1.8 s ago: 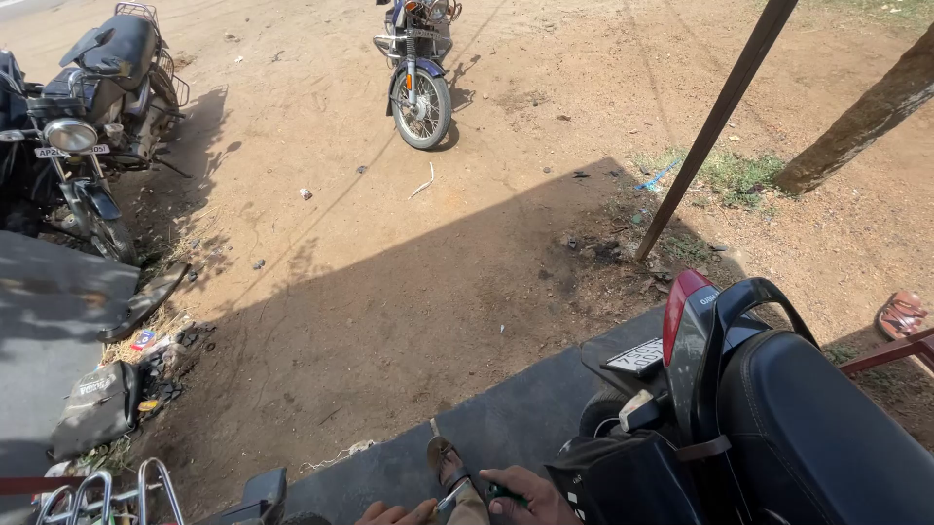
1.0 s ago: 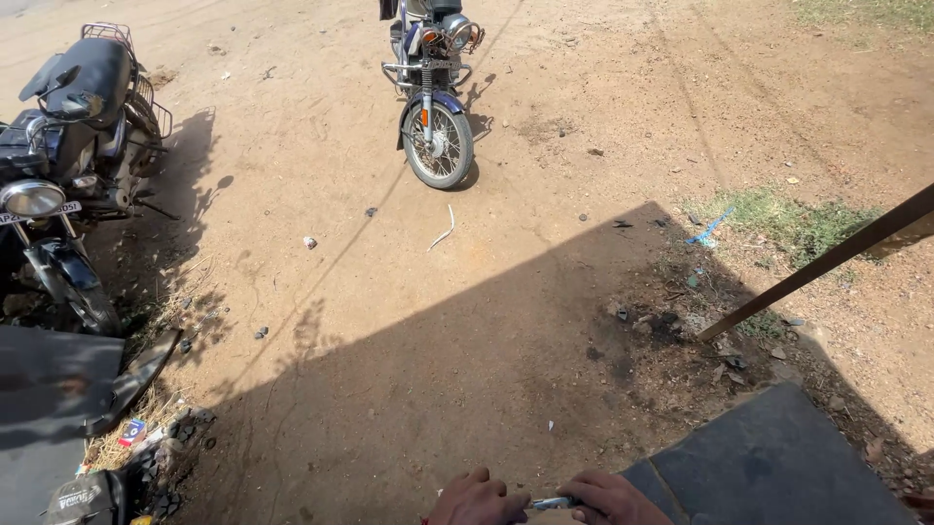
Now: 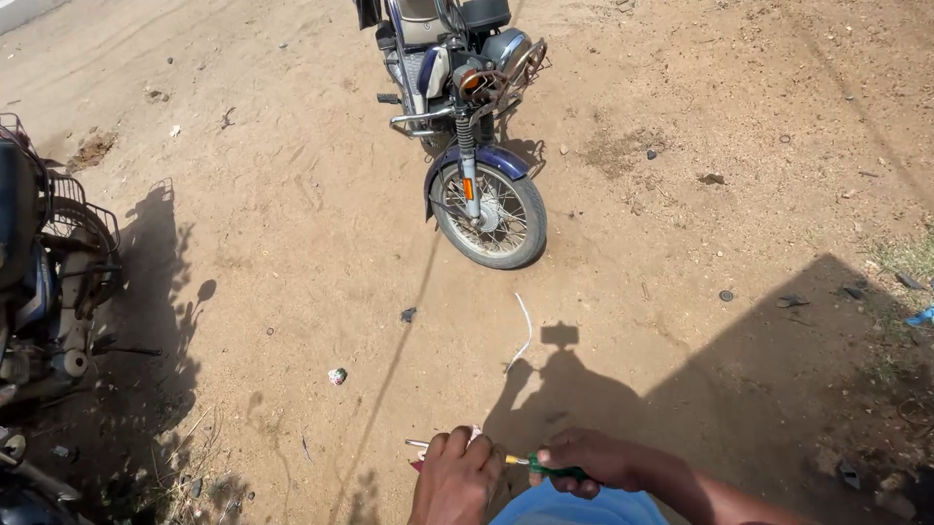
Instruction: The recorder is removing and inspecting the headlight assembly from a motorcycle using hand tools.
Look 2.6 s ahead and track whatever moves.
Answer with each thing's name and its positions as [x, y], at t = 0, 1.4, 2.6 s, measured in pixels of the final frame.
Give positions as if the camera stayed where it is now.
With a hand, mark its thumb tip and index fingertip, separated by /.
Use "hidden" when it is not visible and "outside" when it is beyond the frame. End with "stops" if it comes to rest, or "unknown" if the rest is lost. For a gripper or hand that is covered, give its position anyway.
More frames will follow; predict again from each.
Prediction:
green-handled screwdriver: [546, 467] [440, 161] [450, 145]
left hand: [498, 484]/[500, 468] [474, 117]/[477, 122] [481, 105]/[490, 113]
right hand: [545, 469]/[543, 497] [434, 162]/[439, 162] [451, 152]/[446, 144]

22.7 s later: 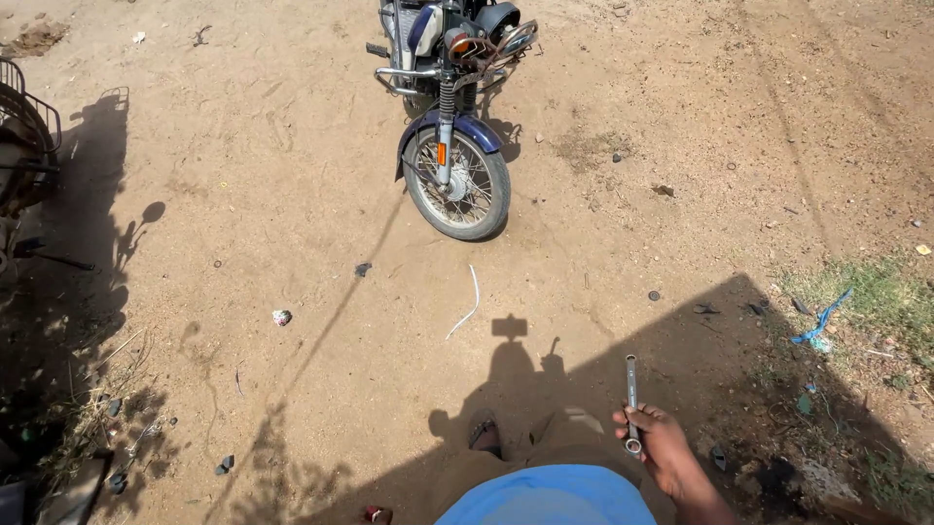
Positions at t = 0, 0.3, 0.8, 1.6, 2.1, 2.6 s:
steel ring spanner: [632, 404] [622, 279] [541, 92] [502, 61] [511, 55] outside
small red-handled tool: [376, 515] [406, 277] [439, 172] hidden hidden [470, 33]
left hand: [388, 510]/[384, 506] [413, 278]/[416, 271] [450, 169]/[452, 167] [471, 42]/[470, 40] [470, 44]/[471, 42] [467, 38]/[470, 30]
right hand: [637, 419]/[629, 417] [622, 283]/[612, 282] [551, 105]/[546, 109] [522, 67]/[510, 62] [519, 54]/[516, 61] [495, 0]/[487, 0]

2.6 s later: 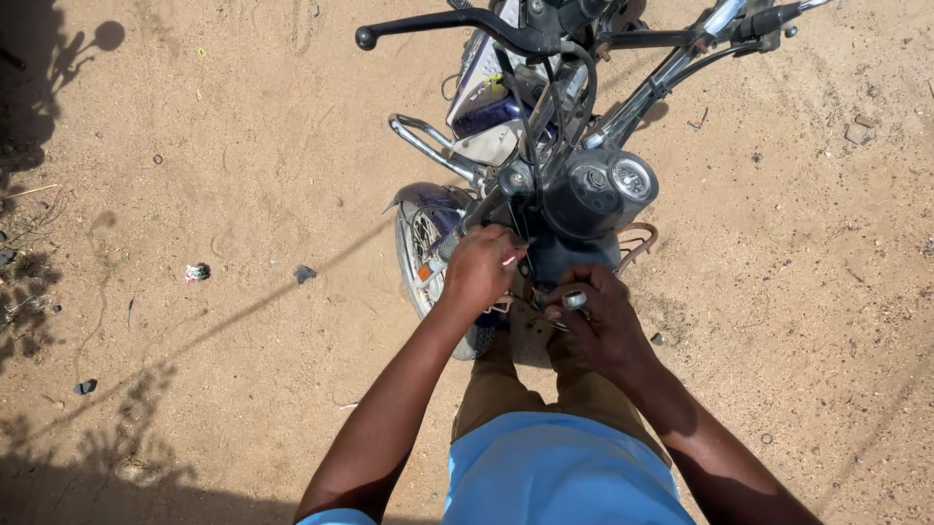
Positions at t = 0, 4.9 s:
left hand: [501, 265]/[515, 251] [541, 247]/[543, 237]

